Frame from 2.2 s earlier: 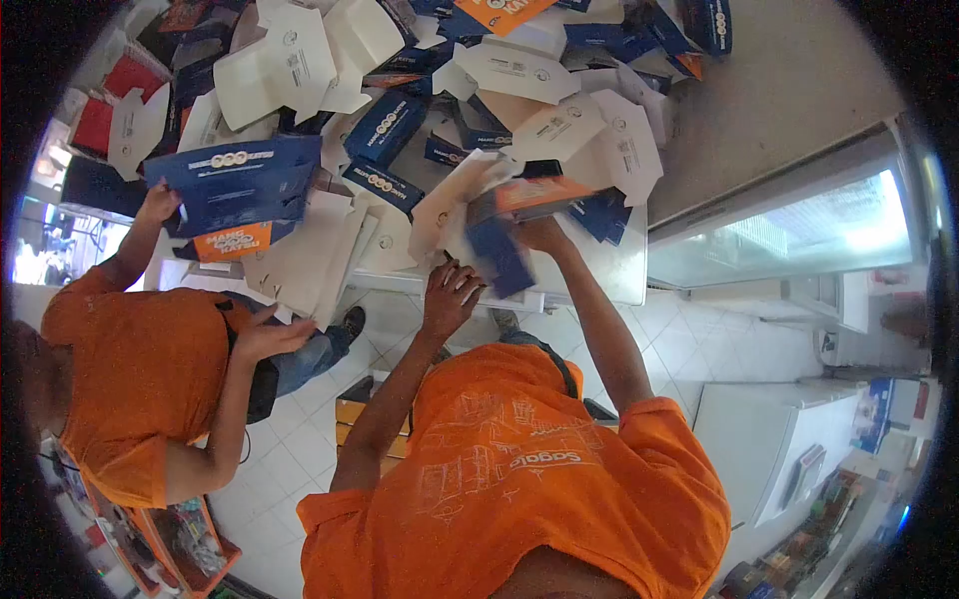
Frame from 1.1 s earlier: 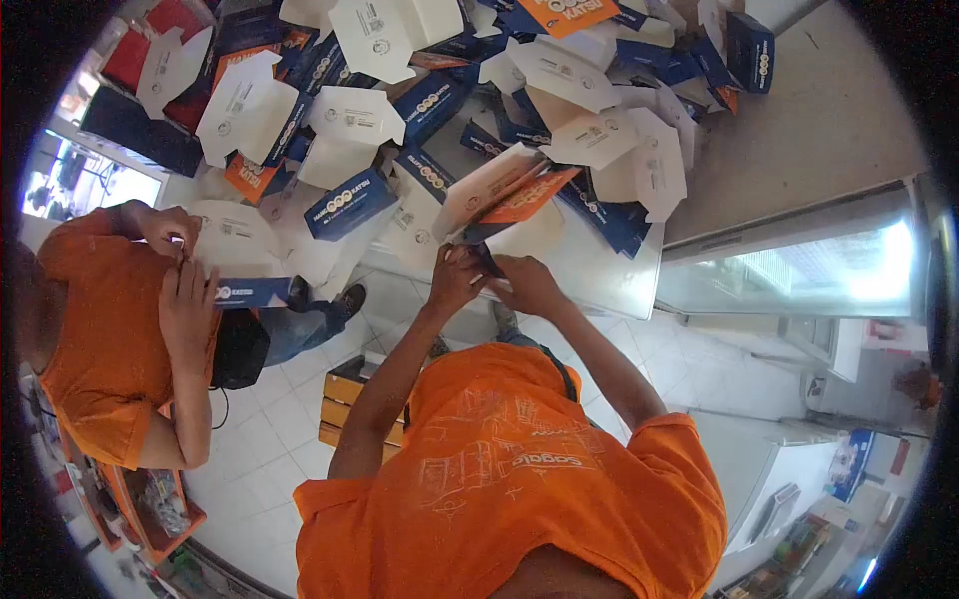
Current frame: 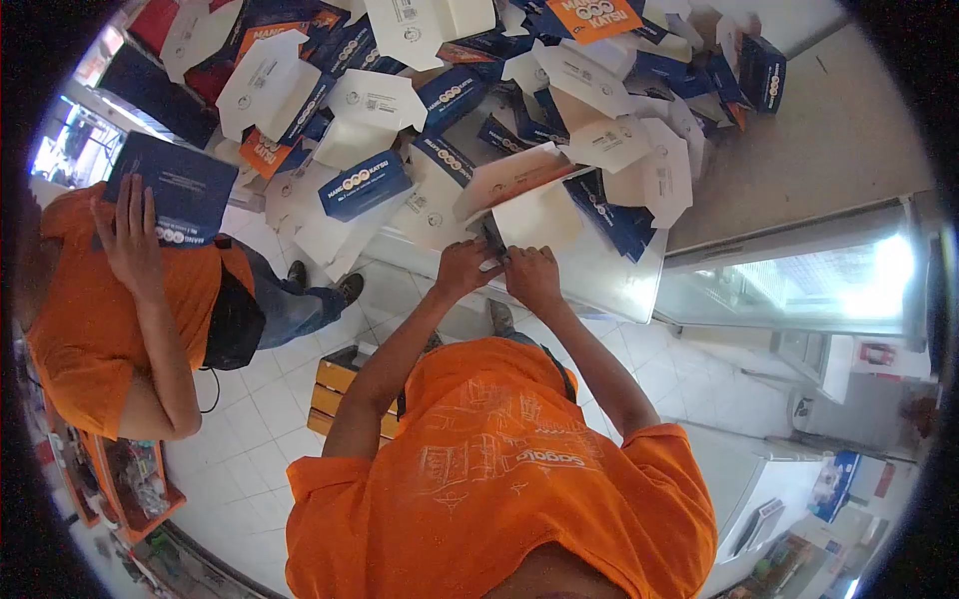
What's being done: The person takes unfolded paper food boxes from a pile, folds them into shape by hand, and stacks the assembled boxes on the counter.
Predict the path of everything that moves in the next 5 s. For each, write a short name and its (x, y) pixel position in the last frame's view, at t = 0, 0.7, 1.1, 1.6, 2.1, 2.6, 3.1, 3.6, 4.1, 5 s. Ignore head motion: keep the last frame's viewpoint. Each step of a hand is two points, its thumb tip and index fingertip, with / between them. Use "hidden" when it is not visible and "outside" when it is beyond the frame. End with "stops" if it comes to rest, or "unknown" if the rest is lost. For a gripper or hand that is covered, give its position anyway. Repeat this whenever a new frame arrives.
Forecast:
navy and orange paper food box: (524, 202) (524, 203) (523, 196) (524, 191) (520, 200) (519, 202) (520, 195) (521, 198) (522, 197) (545, 181)
navy and orange paper food box: (599, 138) (599, 138) (599, 138) (599, 138) (599, 138) (599, 138) (599, 138) (599, 138) (599, 138) (648, 166)
left hand: (504, 269)/(494, 254) (502, 265)/(488, 246) (501, 262)/(483, 233) (502, 265)/(476, 228) (503, 267)/(482, 228) (481, 203)/(471, 209) (475, 198)/(466, 204) (475, 195)/(465, 202) (473, 199)/(466, 204) (461, 243)/(467, 237)
right hand: (510, 264)/(514, 260) (509, 267)/(516, 264) (498, 239)/(505, 242) (495, 241)/(498, 238) (490, 242)/(497, 233) (553, 193)/(556, 194) (551, 191)/(552, 202) (551, 189)/(552, 201) (551, 190)/(552, 198) (705, 209)/(705, 194)

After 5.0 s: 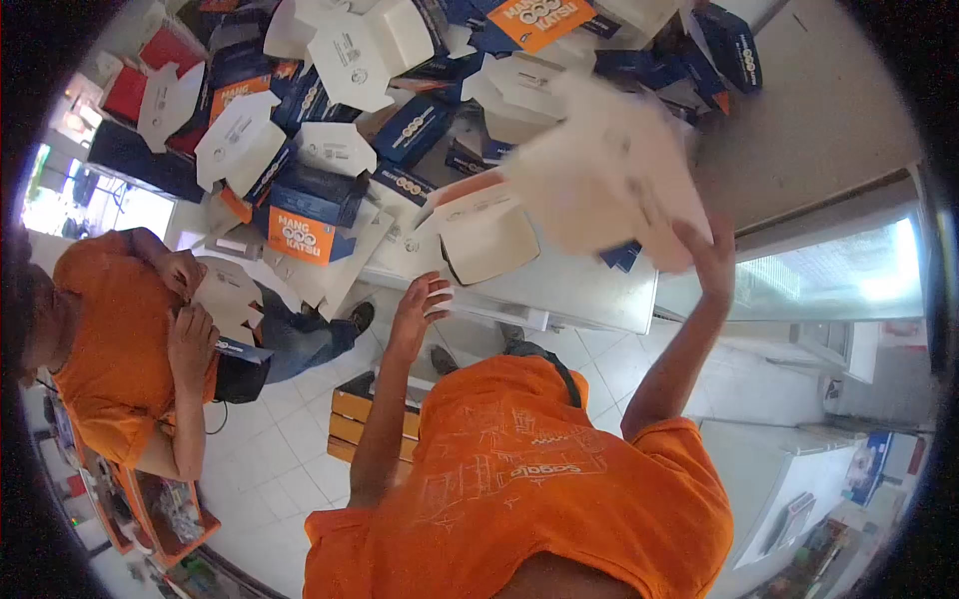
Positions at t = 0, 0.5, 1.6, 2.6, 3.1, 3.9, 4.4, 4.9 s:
navy and orange paper food box: (607, 177) (528, 283) (474, 226) (476, 225) (476, 229) (474, 219) (472, 220) (480, 223)
left hand: (424, 284)/(436, 273) (480, 288)/(481, 272) (455, 301)/(457, 291) (465, 298)/(456, 287) (455, 301)/(455, 293) (301, 270)/(331, 284) (304, 273)/(322, 274) (308, 285)/(330, 289)
right hand: (672, 218)/(674, 198) (572, 249)/(593, 219) (506, 233)/(510, 213) (520, 222)/(525, 198) (472, 308)/(459, 291) (435, 269)/(443, 263) (435, 266)/(447, 261) (439, 279)/(441, 270)

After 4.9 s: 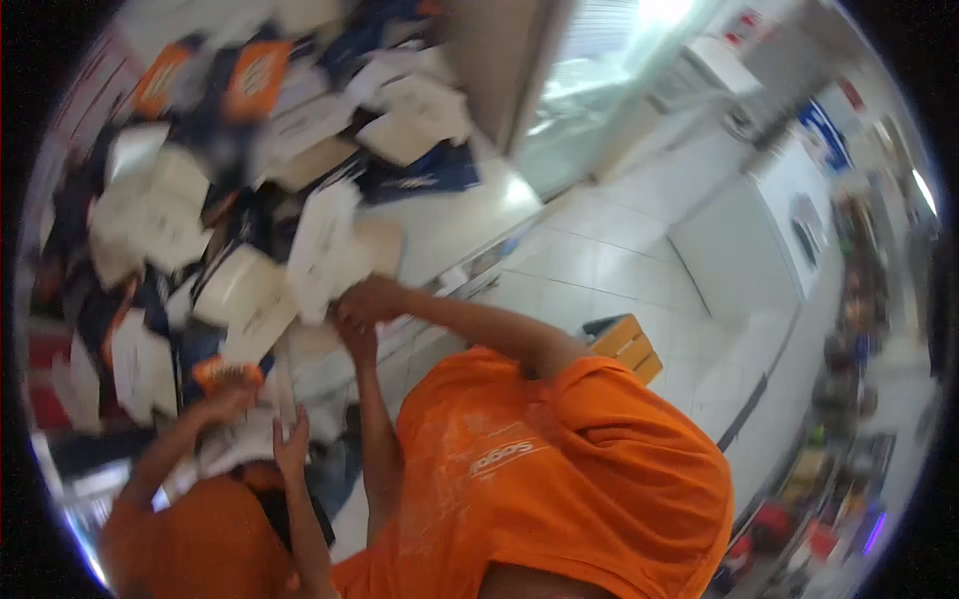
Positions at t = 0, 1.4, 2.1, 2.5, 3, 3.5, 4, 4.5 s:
navy and orange paper food box: (345, 255) (352, 249) (347, 248) (346, 248) (346, 248) (353, 253) (344, 251) (321, 231)
left hand: (275, 417)/(294, 406) (322, 276)/(318, 285) (383, 288)/(379, 287) (313, 278)/(316, 280) (312, 275)/(320, 282) (338, 276)/(323, 286) (387, 297)/(328, 297) (376, 263)/(289, 251)
right hand: (352, 318)/(349, 312) (372, 215)/(378, 214) (395, 265)/(388, 262) (364, 209)/(367, 214) (361, 207)/(367, 218) (371, 224)/(376, 221) (401, 278)/(387, 271) (385, 239)/(367, 235)

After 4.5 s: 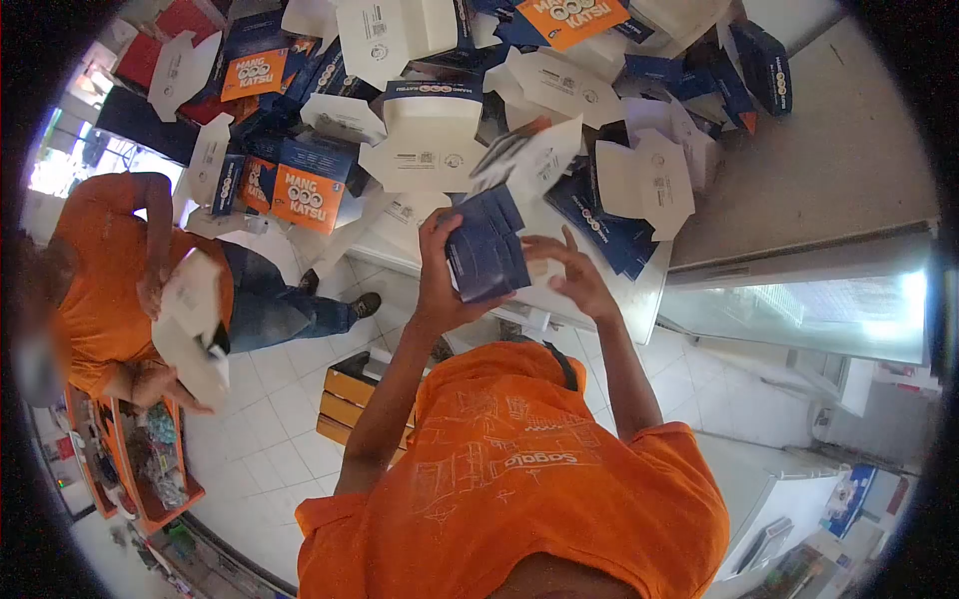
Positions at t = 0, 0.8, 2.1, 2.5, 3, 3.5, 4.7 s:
navy and orange paper food box: (498, 225) (525, 229) hidden hidden hidden hidden hidden
navy and orange paper food box: (644, 183) (644, 183) (507, 212) (527, 203) (514, 204) (524, 216) (517, 210)
left hand: (508, 292)/(456, 213) (524, 293)/(488, 220) (487, 281)/(492, 265) (496, 286)/(490, 276) (489, 278)/(479, 267) (483, 280)/(478, 249) (469, 207)/(465, 209)
right hand: (534, 280)/(525, 258) (548, 264)/(544, 284) (546, 234)/(551, 230) (574, 221)/(578, 204) (520, 246)/(542, 217) (489, 270)/(498, 257) (560, 209)/(561, 219)

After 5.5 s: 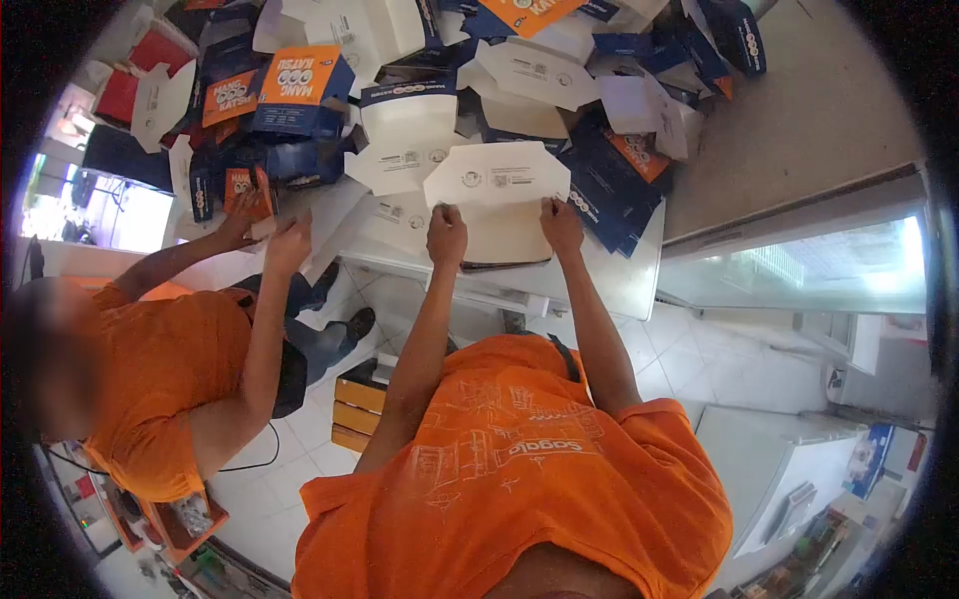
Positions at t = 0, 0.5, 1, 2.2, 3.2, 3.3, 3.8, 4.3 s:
navy and orange paper food box: hidden hidden hidden (517, 63) (547, 245) (505, 217) (512, 209) (533, 197)
left hand: (453, 206)/(450, 211) (454, 217)/(451, 217) (453, 218)/(449, 219) (429, 335)/(382, 294) (473, 292)/(478, 259) (472, 280)/(477, 254) (470, 285)/(470, 277) (513, 280)/(505, 273)
right hand: (544, 198)/(548, 206) (544, 204)/(547, 211) (544, 207)/(547, 213) (541, 84)/(538, 76) (570, 222)/(577, 217) (539, 219)/(550, 191) (562, 224)/(565, 196) (554, 192)/(559, 168)

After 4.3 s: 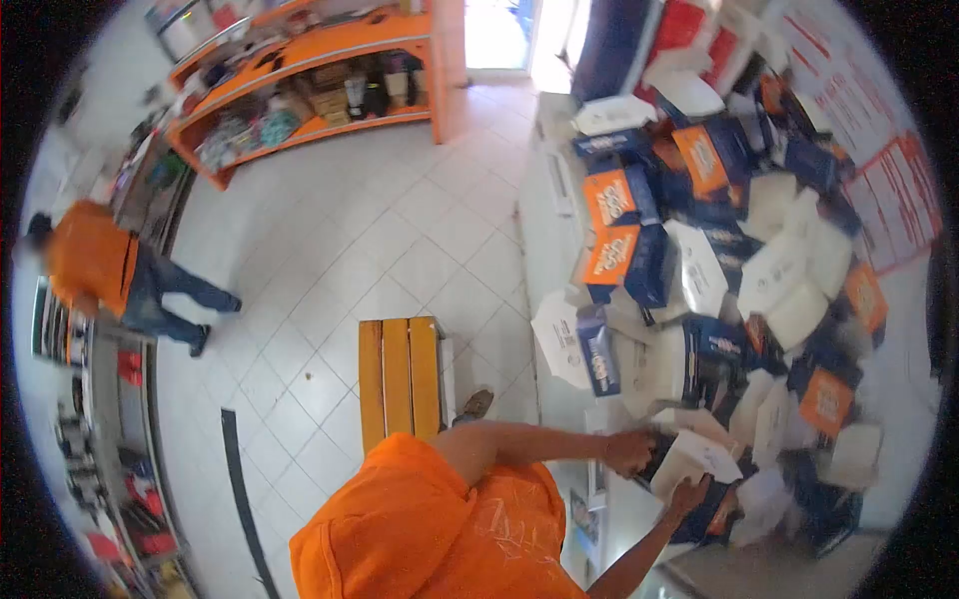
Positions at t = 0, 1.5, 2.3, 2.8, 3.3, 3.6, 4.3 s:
navy and orange paper food box: (686, 467) (669, 443) (675, 427) (665, 449) (671, 448) (676, 463) hidden
navy and orange paper food box: (577, 344) (577, 344) (577, 344) (577, 344) (577, 344) (577, 344) (503, 362)
left hand: (624, 483)/(627, 474) (623, 505)/(640, 473) (652, 448)/(644, 435) (653, 462)/(652, 454) (650, 459)/(648, 446) (609, 475)/(608, 461) (462, 487)/(452, 487)
right hand: (689, 476)/(706, 471) (643, 474)/(652, 466) (687, 459)/(698, 450) (702, 467)/(695, 463) (702, 462)/(696, 457) (700, 487)/(709, 481) (504, 384)/(505, 381)

